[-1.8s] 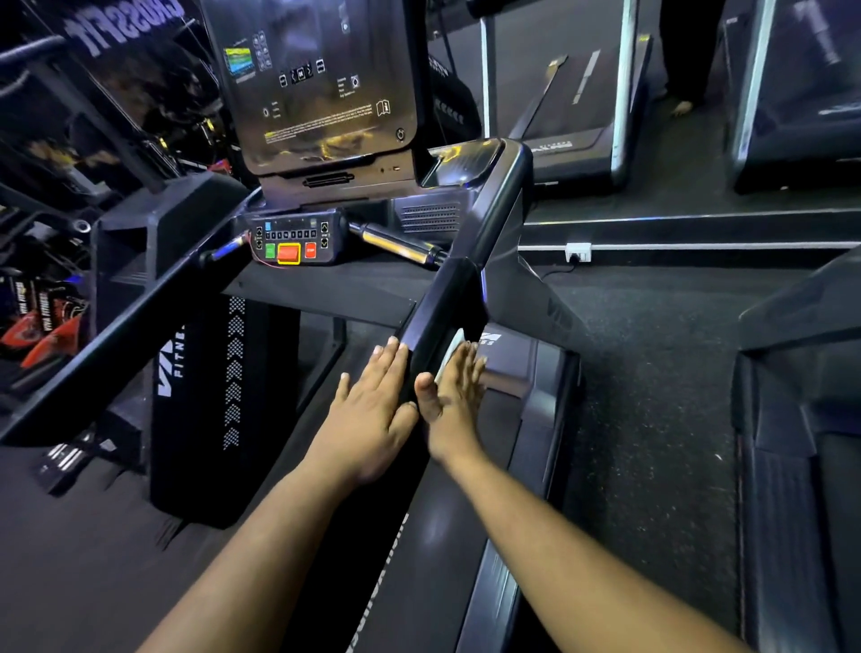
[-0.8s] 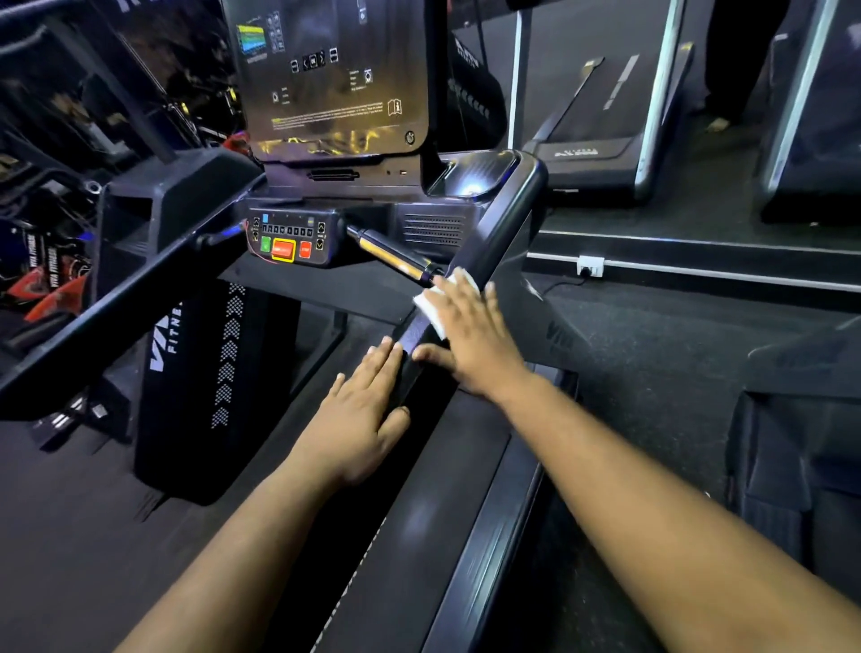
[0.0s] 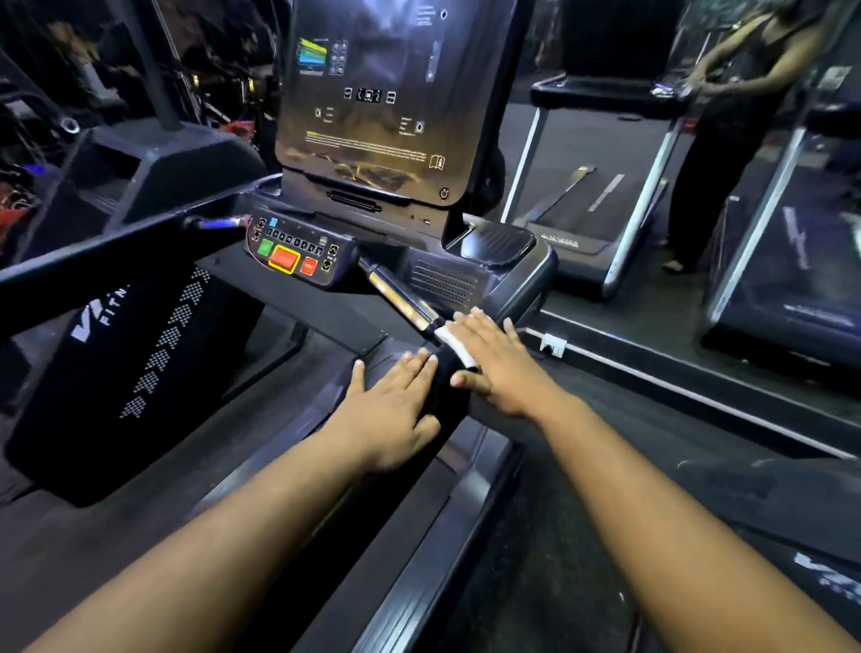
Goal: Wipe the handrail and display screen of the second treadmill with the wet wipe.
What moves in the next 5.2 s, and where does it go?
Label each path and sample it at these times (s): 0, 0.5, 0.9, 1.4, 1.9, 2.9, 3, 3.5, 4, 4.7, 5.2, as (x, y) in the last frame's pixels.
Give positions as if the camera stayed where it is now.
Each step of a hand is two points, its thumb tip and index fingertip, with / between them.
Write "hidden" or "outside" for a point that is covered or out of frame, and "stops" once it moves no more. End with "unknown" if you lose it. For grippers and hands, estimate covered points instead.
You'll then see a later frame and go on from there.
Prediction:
white wet wipe: (461, 339) (512, 282) (527, 269) (529, 294) (526, 326) (481, 355) (436, 406) (355, 534) (288, 603) outside outside
left hand: (431, 412)/(433, 351) (489, 342)/(476, 297) (507, 324)/(486, 285) (497, 332)/(491, 291) (476, 364)/(477, 322) (426, 409)/(422, 358) (408, 427)/(404, 370) (287, 574)/(316, 471) (213, 635)/(229, 532) outside outside
right hand: (449, 378)/(448, 322) (512, 312)/(496, 270) (528, 300)/(515, 257) (512, 334)/(526, 287) (515, 331)/(532, 325) (432, 403)/(472, 335) (381, 486)/(418, 384) (276, 600)/(376, 505) outside/(317, 545) outside outside

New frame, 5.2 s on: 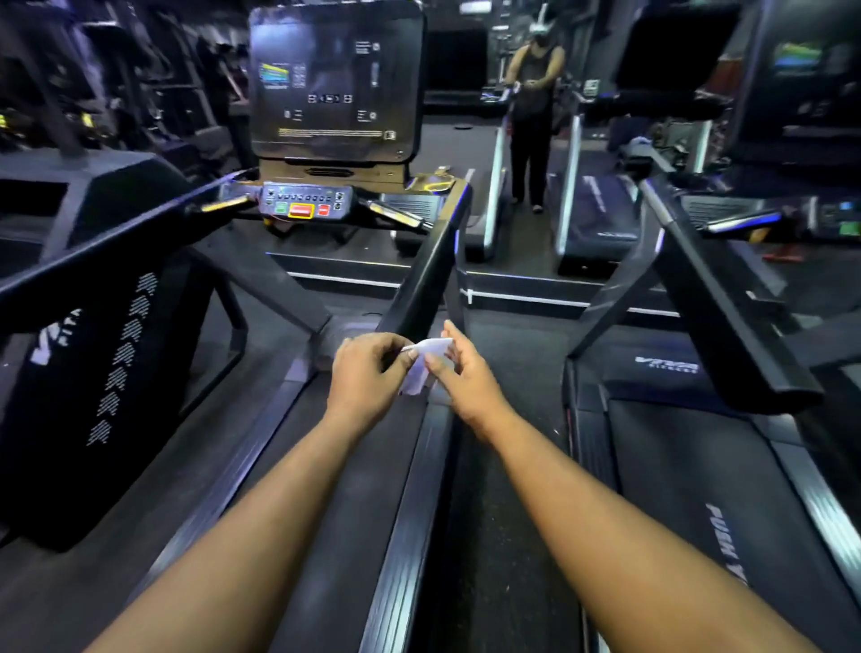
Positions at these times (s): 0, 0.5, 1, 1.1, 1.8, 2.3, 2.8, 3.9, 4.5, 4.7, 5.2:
white wet wipe: (424, 362) (580, 387) (729, 369) (759, 361) (747, 333) (730, 353) (750, 331) (744, 343) (725, 316) (720, 344) (726, 322)
left hand: (410, 352)/(410, 357) (571, 378)/(566, 381) (714, 371)/(706, 355) (738, 366)/(732, 347) (718, 335)/(734, 307) (701, 339)/(734, 301) (693, 341)/(735, 302) (687, 326)/(710, 286) (694, 310)/(713, 277) (688, 308)/(706, 274) (688, 289)/(707, 261)
right hand: (421, 360)/(440, 327) (585, 379)/(579, 375) (750, 355)/(757, 354) (778, 345)/(789, 341) (727, 353)/(762, 319) (685, 398)/(714, 345) (716, 372)/(755, 317) (697, 381)/(743, 334) (683, 363)/(706, 306) (691, 393)/(702, 333) (684, 365)/(712, 312)

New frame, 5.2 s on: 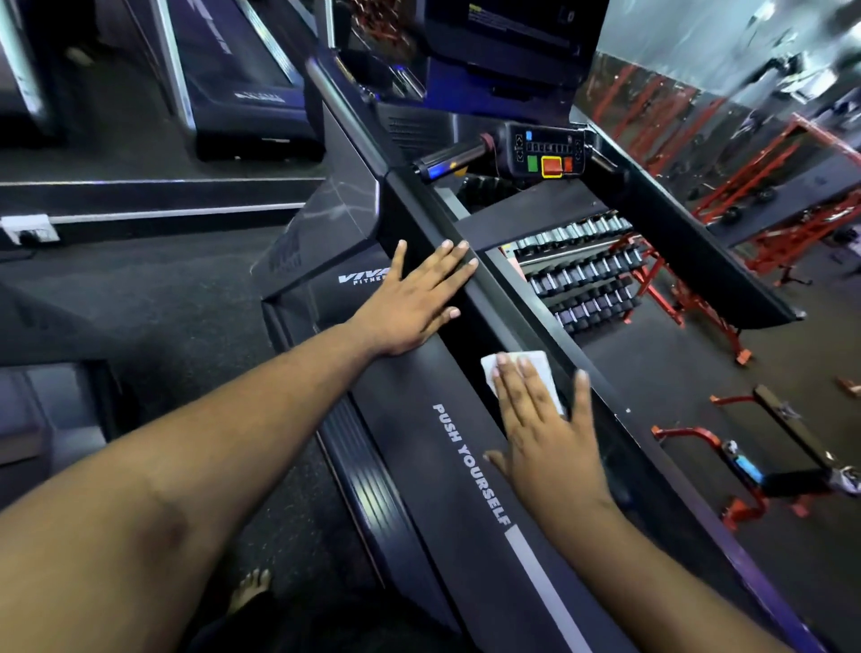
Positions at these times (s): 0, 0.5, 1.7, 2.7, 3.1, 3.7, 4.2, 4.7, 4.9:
white wet wipe: (523, 378) (518, 351) (465, 287) (464, 298) (453, 262) (453, 259) (438, 266) (425, 213) (403, 173)
left hand: (454, 308)/(467, 260) (459, 306)/(470, 252) (436, 290)/(441, 225) (404, 257)/(406, 204) (412, 246)/(416, 194) (393, 226)/(395, 175) (378, 214)/(387, 167) (369, 192)/(378, 151) (376, 183)/(385, 145)
right hand: (487, 446)/(508, 368) (485, 415)/(525, 328) (434, 345)/(463, 275) (435, 337)/(428, 289) (452, 296)/(433, 253) (439, 310)/(436, 248) (420, 322)/(412, 255) (394, 275)/(402, 194) (369, 224)/(396, 149)

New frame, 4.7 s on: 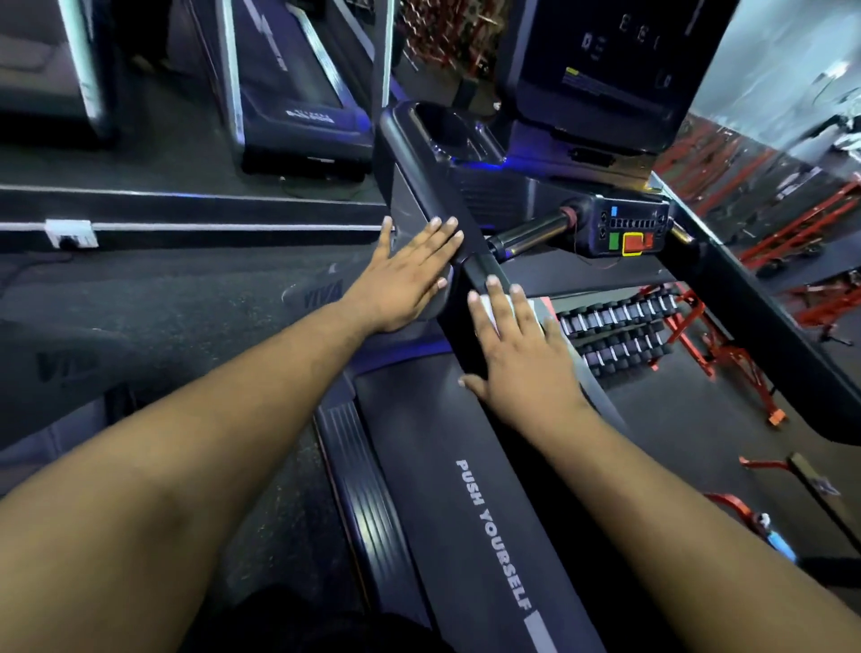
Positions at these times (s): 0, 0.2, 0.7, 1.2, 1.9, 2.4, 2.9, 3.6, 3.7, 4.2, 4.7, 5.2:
white wet wipe: (506, 314) (481, 261) (436, 266) (468, 250) (456, 222) (479, 219) (476, 136) (451, 121) (443, 118) (444, 115) (416, 86) (442, 98)
left hand: (439, 276)/(454, 231) (449, 269)/(463, 224) (407, 213)/(424, 174) (411, 208)/(431, 170) (445, 195)/(458, 185) (474, 200)/(476, 193) (461, 119)/(466, 122) (435, 124)/(445, 96) (430, 119)/(444, 95) (426, 136)/(436, 83) (415, 140)/(427, 69) (416, 124)/(427, 72)
right hand: (460, 379)/(481, 289) (435, 314)/(477, 233) (405, 315)/(408, 254) (406, 293)/(455, 217) (449, 219)/(461, 191) (465, 191)/(469, 170) (484, 122)/(493, 123) (404, 114)/(453, 143) (399, 109)/(442, 138) (396, 102)/(430, 128) (375, 95)/(413, 90) (411, 105)/(451, 99)

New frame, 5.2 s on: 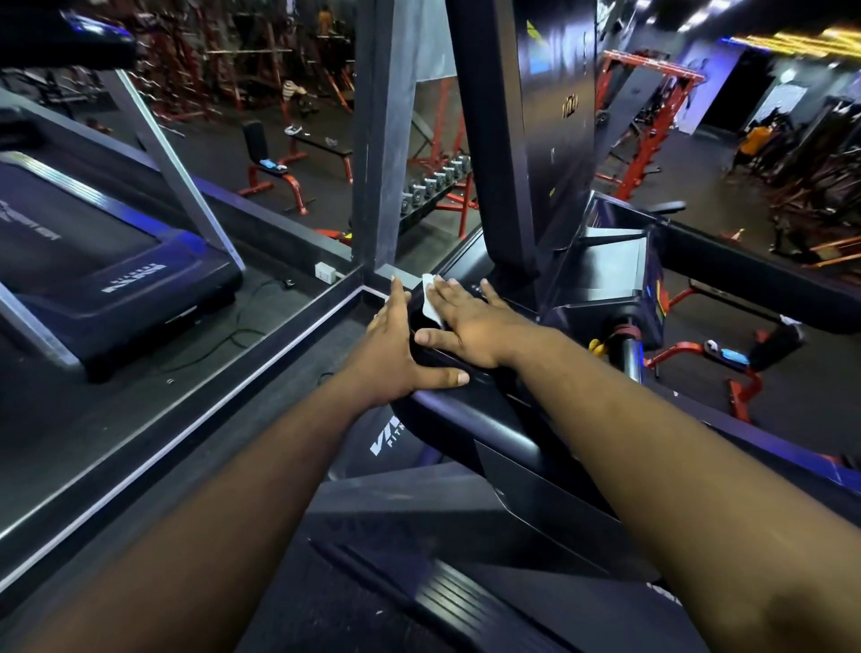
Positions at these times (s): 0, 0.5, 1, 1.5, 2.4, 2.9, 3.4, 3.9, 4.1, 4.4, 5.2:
white wet wipe: (433, 298) (486, 334) (491, 351) (487, 357) (466, 351) (468, 338) (560, 343) (651, 362) (678, 392) (706, 386) (633, 390)
left hand: (470, 379)/(393, 277) (471, 379)/(399, 276) (473, 376)/(406, 278) (470, 374)/(422, 285) (466, 372)/(417, 283) (469, 371)/(428, 278) (558, 336)/(557, 334) (634, 347)/(633, 358) (675, 347)/(647, 377) (695, 401)/(689, 357) (617, 414)/(612, 363)
right hand: (416, 337)/(430, 283) (490, 388)/(488, 323) (483, 403)/(483, 334) (485, 402)/(477, 347) (466, 381)/(464, 358) (468, 346)/(465, 336) (571, 344)/(569, 343) (669, 361)/(671, 365) (693, 370)/(695, 379) (741, 362)/(740, 371) (628, 393)/(652, 378)

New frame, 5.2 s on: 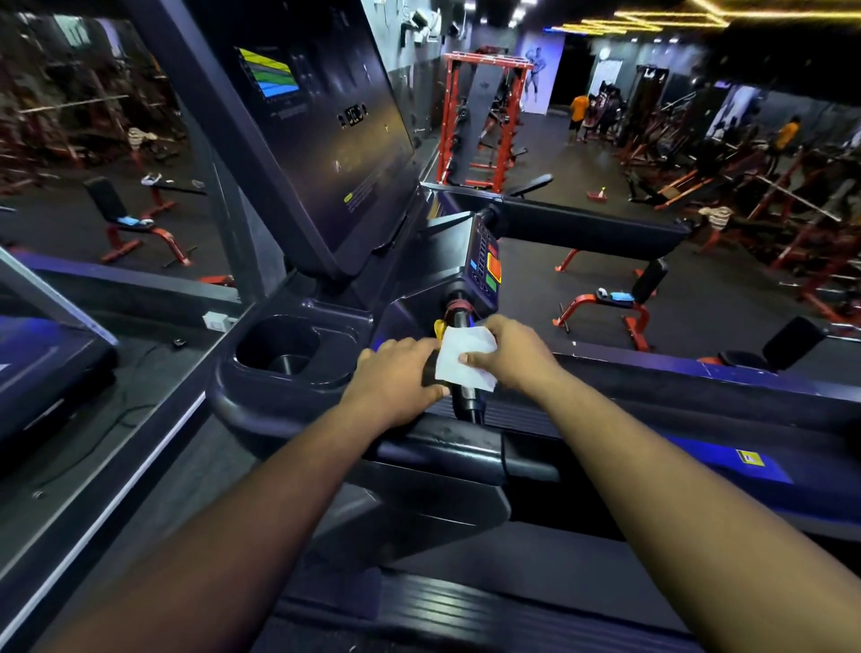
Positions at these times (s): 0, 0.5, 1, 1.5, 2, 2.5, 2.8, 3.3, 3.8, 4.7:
white wet wipe: (465, 357) (455, 341) (453, 337) (457, 350) (456, 422) (525, 463) (564, 504) (576, 466) (711, 493) outside
left hand: (450, 384)/(440, 339) (455, 384)/(439, 342) (458, 385)/(439, 344) (443, 380)/(435, 336) (446, 400)/(467, 356) (465, 479)/(507, 415) (489, 487)/(536, 427) (499, 492)/(551, 436) (620, 528)/(675, 453) outside
right hand: (461, 361)/(479, 342) (461, 355)/(452, 329) (459, 355)/(453, 318) (453, 375)/(439, 345) (465, 443)/(460, 417) (489, 483)/(521, 457) (506, 487)/(573, 497) (498, 479)/(557, 447) (617, 538)/(687, 476) outside

